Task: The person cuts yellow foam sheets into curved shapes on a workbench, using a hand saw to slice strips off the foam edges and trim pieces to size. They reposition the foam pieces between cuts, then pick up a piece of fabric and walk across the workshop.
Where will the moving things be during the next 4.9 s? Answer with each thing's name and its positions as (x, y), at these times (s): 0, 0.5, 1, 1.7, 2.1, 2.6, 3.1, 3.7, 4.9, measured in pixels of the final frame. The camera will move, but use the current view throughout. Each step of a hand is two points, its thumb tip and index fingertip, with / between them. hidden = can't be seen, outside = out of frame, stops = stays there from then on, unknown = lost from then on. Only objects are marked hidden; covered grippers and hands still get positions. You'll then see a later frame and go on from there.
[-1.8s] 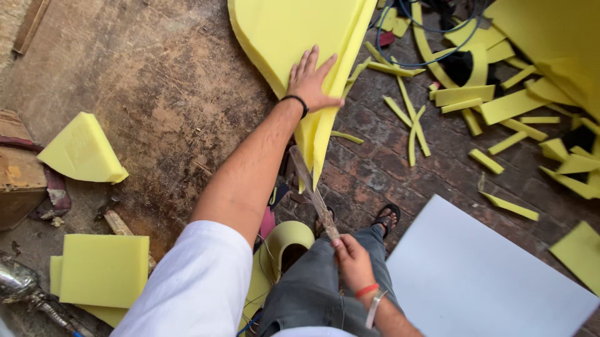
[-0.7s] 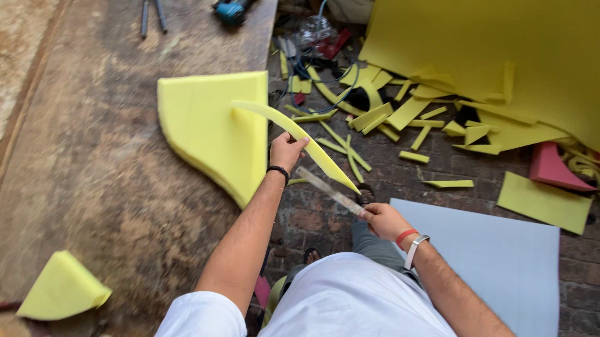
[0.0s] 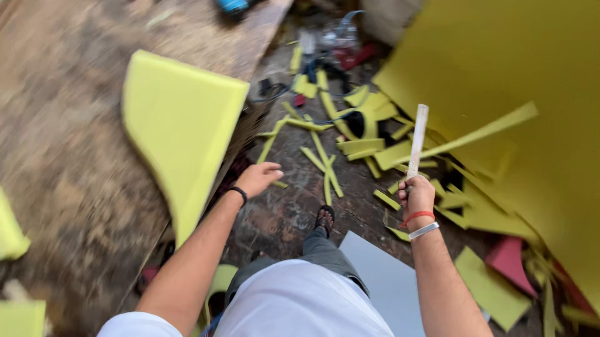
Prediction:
metal saw blade: (417, 145) (197, 169) (160, 246) (158, 246) (155, 251) (153, 257) (157, 263) (167, 262) (263, 220)
long thin yellow foam strip: (480, 133) (426, 164) stops
left hand: (280, 174)/(278, 167) (178, 232)/(180, 228) (205, 241)/(209, 240) (214, 243)/(215, 244) (214, 246)/(211, 243) (213, 244)/(213, 244) (212, 244)/(212, 244) (210, 247)/(210, 246) (233, 224)/(232, 225)
right hand: (409, 180)/(405, 174) (237, 178)/(231, 167) (168, 235)/(166, 233) (161, 236)/(167, 236) (161, 240)/(166, 239) (153, 250)/(159, 247) (163, 257)/(168, 253) (171, 262)/(173, 257) (280, 227)/(278, 216)

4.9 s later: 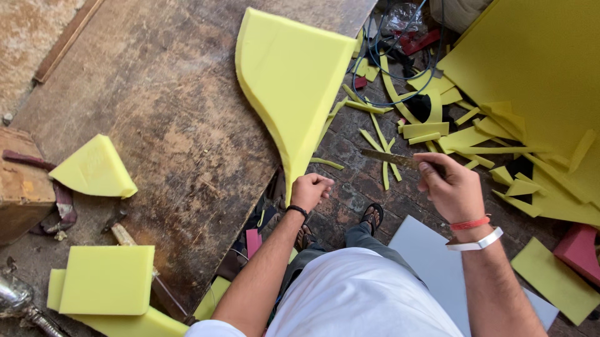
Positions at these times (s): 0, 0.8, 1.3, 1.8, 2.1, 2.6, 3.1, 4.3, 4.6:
large curved yellow foam panel: (292, 84) (292, 84) (285, 68) (269, 66) (268, 67) (250, 64) (231, 69) (144, 34) (144, 34)
metal saw blade: (398, 160) (450, 104) (402, 54) (386, 24) (315, 23) (267, 32) (239, 65) (134, 62) (165, 71)
small yellow foam block: (96, 170) (96, 170) (96, 170) (96, 170) (96, 170) (96, 170) (96, 170) (76, 165) (114, 153)
left hand: (331, 182)/(329, 184) (342, 136)/(329, 120) (322, 143)/(301, 109) (293, 144)/(279, 114) (289, 139)/(279, 114) (280, 133)/(265, 116) (265, 152)/(238, 141) (136, 179)/(94, 196) (166, 181)/(132, 190)
right hand: (422, 165)/(417, 156) (483, 125)/(479, 112) (446, 65)/(441, 56) (419, 40)/(417, 29) (342, 74)/(336, 76) (303, 69)/(300, 73) (273, 84)/(272, 89) (177, 74)/(176, 80) (209, 86)/(202, 89)

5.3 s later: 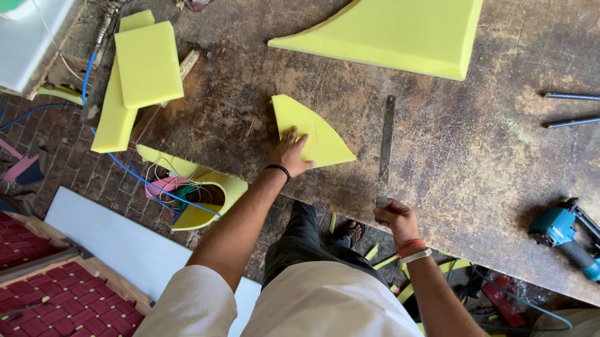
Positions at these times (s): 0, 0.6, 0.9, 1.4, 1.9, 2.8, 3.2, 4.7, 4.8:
metal saw blade: (386, 152) (358, 152) (356, 147) (340, 149) (341, 151) (400, 130) (330, 147) (304, 138) (317, 160)
small yellow foam block: (309, 136) (320, 164) (324, 166) (318, 169) (319, 168) (321, 172) (318, 170) (300, 152) (300, 153)
left hand: (309, 162)/(303, 133) (309, 166)/(307, 150) (314, 155)/(314, 131) (310, 138)/(310, 116) (307, 127)/(302, 117) (336, 195)/(334, 165) (330, 198)/(320, 152) (313, 179)/(300, 145) (313, 179)/(300, 145)
right hand: (376, 209)/(376, 200) (368, 195)/(370, 205) (365, 192)/(365, 201) (346, 188)/(349, 195) (343, 191)/(348, 194) (391, 179)/(389, 181) (341, 186)/(344, 170) (323, 178)/(323, 164) (336, 204)/(337, 186)

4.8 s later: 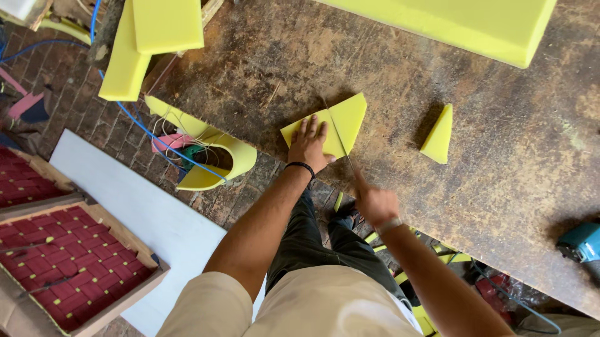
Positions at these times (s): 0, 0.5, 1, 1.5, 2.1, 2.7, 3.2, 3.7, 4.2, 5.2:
metal saw blade: (340, 139) (352, 149) (408, 153) (369, 101) (392, 198) (465, 237) (436, 266) (465, 274) (413, 163) (343, 124)
small yellow foam block: (324, 128) (289, 119) (286, 129) (286, 129) (286, 129) (286, 129) (286, 129) (286, 129) (286, 132) (326, 125)
narrow yellow foam wedge: (439, 137) (439, 137) (439, 137) (439, 137) (439, 137) (430, 164) (461, 249) outside hidden hidden
angular yellow foam offcut: hidden (361, 95) (379, 117) (377, 122) (382, 134) (425, 148) (492, 224) outside hidden hidden
left hand: (333, 158)/(324, 119) (308, 148)/(304, 109) (370, 129)/(369, 105) (353, 145)/(369, 117) (354, 145)/(370, 115) (425, 163)/(432, 136) (500, 252)/(477, 224) (474, 324)/(482, 314) (330, 146)/(324, 129) (322, 153)/(306, 104)
right hand: (354, 188)/(357, 169) (366, 191)/(367, 173) (397, 209)/(406, 193) (380, 150)/(383, 134) (405, 246)/(408, 222) (422, 277)/(439, 268) (404, 288)/(421, 281) (407, 300)/(423, 294) (400, 215)/(410, 200) (356, 174)/(359, 155)

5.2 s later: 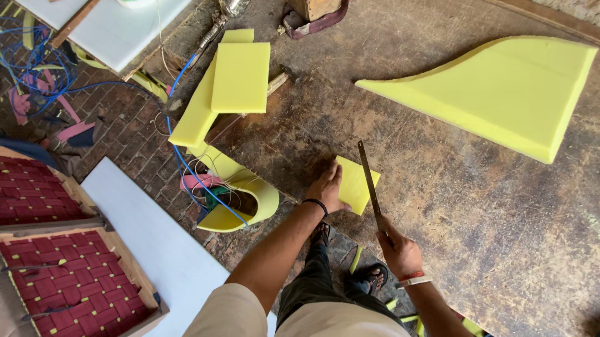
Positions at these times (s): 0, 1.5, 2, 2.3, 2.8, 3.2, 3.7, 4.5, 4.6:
metal saw blade: (370, 185) (364, 201) (375, 229) (398, 236) (417, 201) (391, 193) (380, 197) (398, 242) (389, 224)
small yellow foam block: (354, 184) (350, 186) (352, 183) (353, 189) (363, 200) (368, 203) (366, 199) (362, 196) (361, 196)
left hand: (348, 209)/(337, 163) (349, 212)/(335, 166) (349, 208)/(334, 162) (353, 209)/(334, 173) (349, 220)/(359, 182) (362, 220)/(355, 181) (361, 212)/(355, 182) (363, 208)/(356, 177) (362, 208)/(355, 177)
right hand: (378, 234)/(383, 216) (376, 250)/(375, 232) (388, 266)/(387, 248) (408, 286)/(410, 267) (394, 251)/(402, 237) (386, 241)/(387, 225) (373, 236)/(374, 220) (393, 277)/(392, 258) (386, 262)/(387, 245)

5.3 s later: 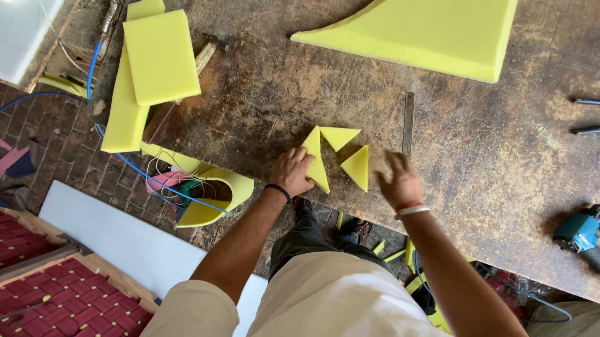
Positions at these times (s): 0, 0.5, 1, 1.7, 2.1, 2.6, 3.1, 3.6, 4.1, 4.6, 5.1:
small yellow foam block: (315, 161) (316, 172) (321, 154) (233, 214) outside outside hidden hidden hidden hidden hidden
small yellow foam triangle: (357, 167) (341, 152) (369, 144) hidden hidden hidden hidden hidden hidden hidden hidden
small yellow foam triangle: (338, 137) (329, 137) (371, 133) hidden hidden hidden hidden hidden hidden hidden hidden
left hand: (310, 183)/(311, 156) (309, 195)/(311, 166) (317, 164)/(315, 138) (251, 210)/(207, 203) outside outside outside outside (64, 323)/(87, 318) outside outside
right hand: (373, 176)/(384, 153) (340, 169)/(344, 135) (362, 153)/(379, 128) (237, 190)/(225, 189) outside outside outside (148, 238)/(151, 240) (122, 212)/(131, 214) outside outside

